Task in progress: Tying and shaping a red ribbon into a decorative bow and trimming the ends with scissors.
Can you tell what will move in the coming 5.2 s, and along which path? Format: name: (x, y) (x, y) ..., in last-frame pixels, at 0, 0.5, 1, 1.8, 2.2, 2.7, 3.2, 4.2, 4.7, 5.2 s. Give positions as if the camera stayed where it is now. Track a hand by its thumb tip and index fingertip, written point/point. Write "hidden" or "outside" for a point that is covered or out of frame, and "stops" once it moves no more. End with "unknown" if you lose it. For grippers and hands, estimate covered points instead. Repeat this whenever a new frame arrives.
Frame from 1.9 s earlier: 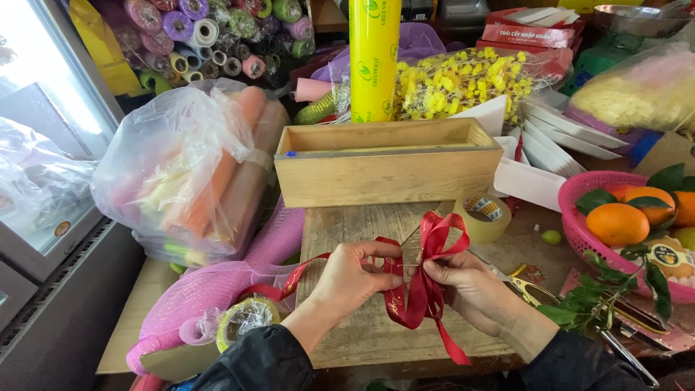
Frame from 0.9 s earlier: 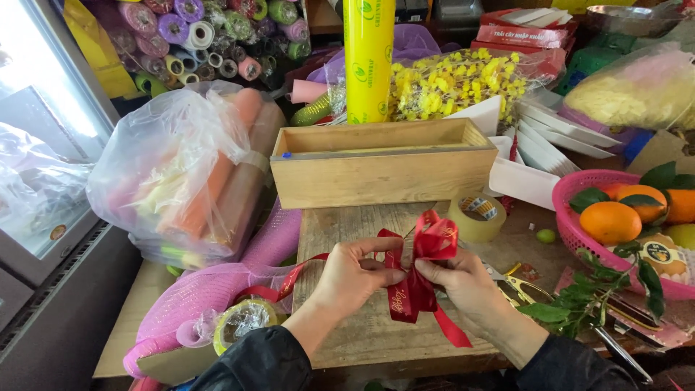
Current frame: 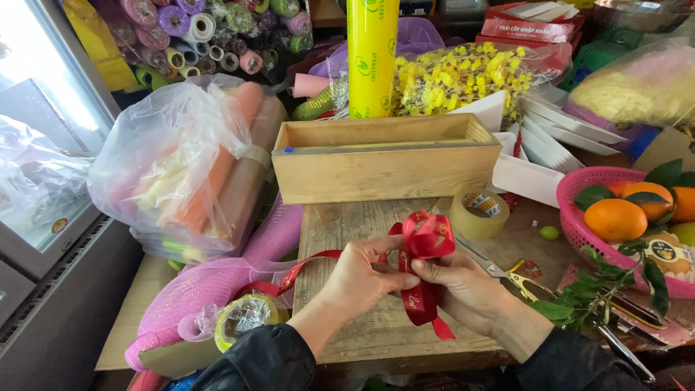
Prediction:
red ribbon bow: (424, 261) (447, 252) (462, 263) (444, 259) (439, 258) (440, 257) (428, 265) outside (474, 197) (545, 186)
left hand: (418, 283)/(420, 237) (391, 257)/(388, 235) (366, 252)/(376, 255) (391, 273)/(417, 243) (391, 272)/(415, 242) (398, 271)/(416, 242) (401, 279)/(426, 248) (379, 281)/(390, 288) (430, 251)/(431, 226) (364, 270)/(373, 274)
right hand: (414, 264)/(399, 252) (437, 260)/(435, 251) (442, 275)/(437, 269) (438, 262)/(435, 252) (435, 259)/(426, 251) (434, 258)/(431, 241) (420, 268)/(416, 251) (657, 113)/(661, 109) (466, 207)/(448, 189) (568, 214)/(578, 219)

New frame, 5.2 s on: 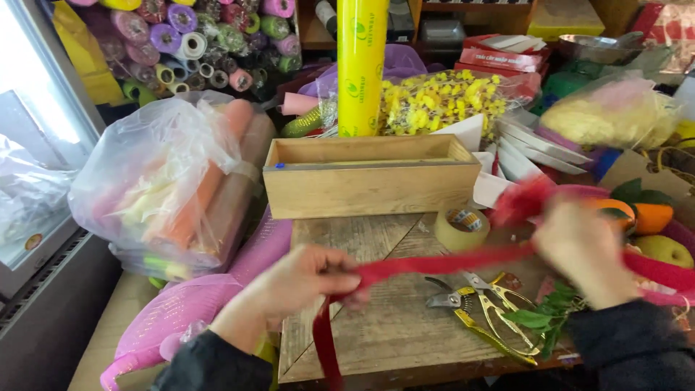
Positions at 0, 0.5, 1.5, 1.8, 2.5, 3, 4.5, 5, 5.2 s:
red ribbon bow: (523, 204) (401, 340) (415, 273) (418, 270) (421, 274) (409, 277) (409, 283) (411, 260) (409, 258)
left hand: (358, 284)/(367, 288) (392, 296)/(384, 365) (356, 249)/(356, 254) (364, 260)/(354, 247) (389, 283)/(388, 251) (385, 278)/(388, 252) (404, 295)/(408, 260) (408, 266)/(392, 265) (399, 267)/(386, 261)
right hand: (545, 230)/(553, 235) (403, 381)/(378, 345) (409, 267)/(402, 260) (414, 266)/(406, 253) (415, 276)/(407, 252) (403, 275)/(391, 267) (403, 285)/(394, 258) (397, 264)/(400, 261) (393, 260)/(394, 262)

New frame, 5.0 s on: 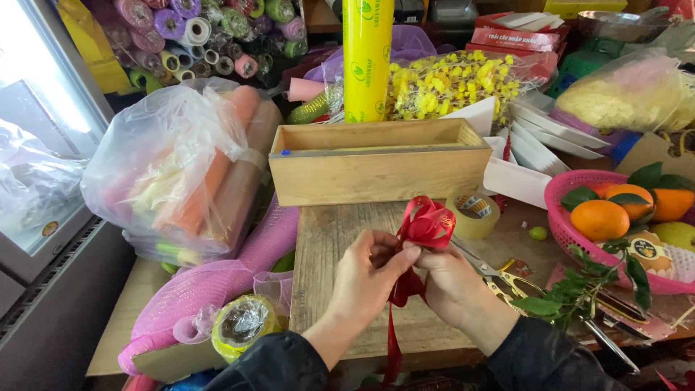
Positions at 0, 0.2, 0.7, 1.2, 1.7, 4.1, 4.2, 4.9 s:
red ribbon bow: (419, 244) (416, 242) (403, 230) (284, 200) (272, 202) (284, 220) (286, 225) (331, 227)
gold twist tie: hidden hidden hidden hidden hidden hidden (385, 337) (281, 234)
left hand: (416, 250)/(399, 249) (407, 251)/(393, 245) (388, 239)/(384, 233) (279, 205)/(276, 201) (265, 207)/(260, 203) (279, 218)/(278, 216) (283, 226)/(279, 227) (329, 232)/(322, 229)
right hand: (405, 249)/(408, 246) (400, 245)/(401, 247) (396, 234)/(398, 223) outside outside unknown

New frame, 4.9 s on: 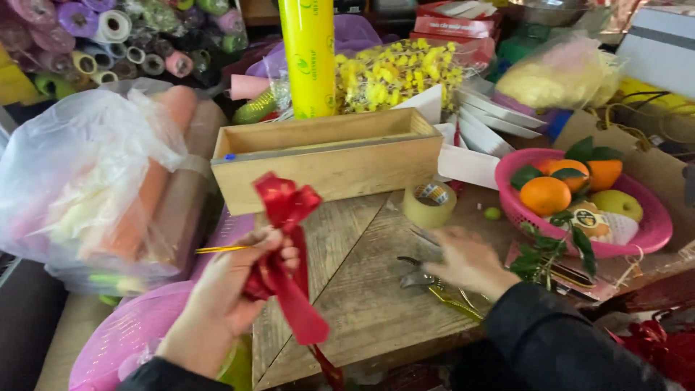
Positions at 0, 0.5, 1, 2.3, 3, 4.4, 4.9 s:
red ribbon bow: (282, 234) (260, 231) (254, 230) (309, 237) (287, 235) (319, 247) (332, 252)
gold twist tie: (226, 249) (199, 249) (191, 256) (257, 265) (342, 274) (338, 256) (334, 248)
gold-handled scissors: (474, 295) (512, 244) (487, 244) stops
yellow-handled pruning shears: (434, 287) (434, 287) (412, 276) (432, 268) stops
left hand: (281, 238)/(273, 237) (258, 234)/(260, 231) (251, 236)/(249, 234) (307, 239)/(303, 237) (283, 235)/(278, 235) (317, 245)/(311, 243) (328, 251)/(325, 247)
right hand: (424, 268)/(425, 231) (449, 267)/(444, 226) (427, 295)/(427, 274) (325, 285)/(318, 281) (357, 292)/(362, 300) (344, 271)/(343, 256) (330, 259)/(319, 249)

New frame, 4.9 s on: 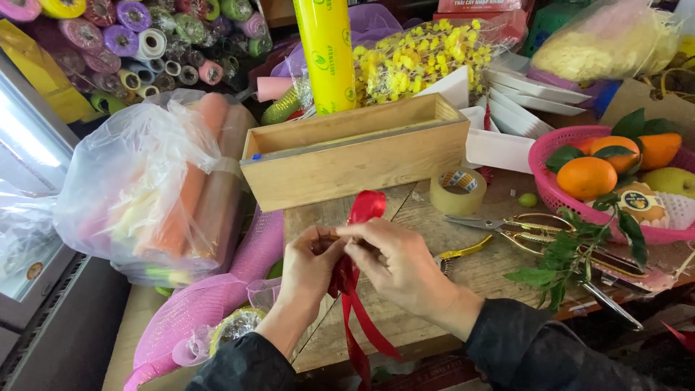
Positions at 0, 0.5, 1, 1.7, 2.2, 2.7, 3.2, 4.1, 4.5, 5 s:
red ribbon bow: (353, 241) (354, 237) (352, 244) (355, 247) (358, 249) (378, 245) (388, 248) (384, 253) (393, 256) (387, 241)
gold twist tie: (354, 238) (348, 229) (376, 217) (362, 231) (358, 224) (391, 211) (402, 196) (382, 231) (399, 241) (385, 229)
left hand: (350, 241)/(347, 237) (352, 238)/(345, 228) (347, 228)/(348, 224) (348, 227)/(353, 221) (353, 226)/(358, 221) (371, 224)/(371, 223) (394, 232)/(386, 215) (381, 237)/(382, 238) stops
right hand: (348, 247)/(337, 238) (359, 228)/(350, 225) (382, 209)/(374, 213) (375, 241)/(358, 244) (371, 241)/(356, 237) (371, 233)/(360, 238) (390, 202)/(385, 201) (383, 239)/(380, 227) (399, 227)/(394, 232) (394, 230)/(396, 232)

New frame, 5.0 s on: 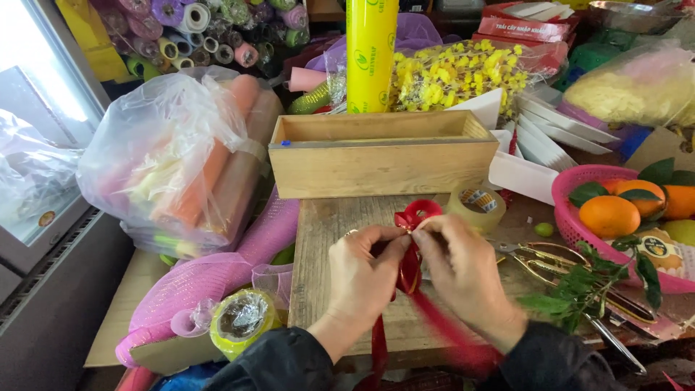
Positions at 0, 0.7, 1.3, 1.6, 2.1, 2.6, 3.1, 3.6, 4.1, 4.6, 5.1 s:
red ribbon bow: (410, 244) (404, 257) (395, 270) (388, 272) (348, 254) (364, 239) (411, 247) (399, 253) (390, 246) (405, 247) (403, 256)
gold twist tie: (410, 232) (408, 219) (402, 234) (385, 234) (362, 233) (348, 204) (414, 245) (445, 218) (394, 235) hidden hidden
left hand: (406, 239)/(411, 239) (400, 241)/(405, 240) (399, 254)/(400, 244) (388, 259)/(391, 251) (341, 233)/(343, 233) (368, 238)/(358, 227) (407, 252)/(381, 235) (419, 253)/(391, 247) (407, 250)/(391, 237) (404, 241)/(395, 239) (407, 260)/(390, 246)
right hand: (420, 234)/(420, 237) (412, 242)/(418, 233) (405, 254)/(399, 242) (406, 251)/(403, 249) (420, 269)/(420, 267) (386, 249)/(386, 241) (415, 231)/(417, 222) (411, 227)/(420, 225) (391, 257)/(389, 241) (395, 240)/(399, 244) (396, 249)/(405, 247)

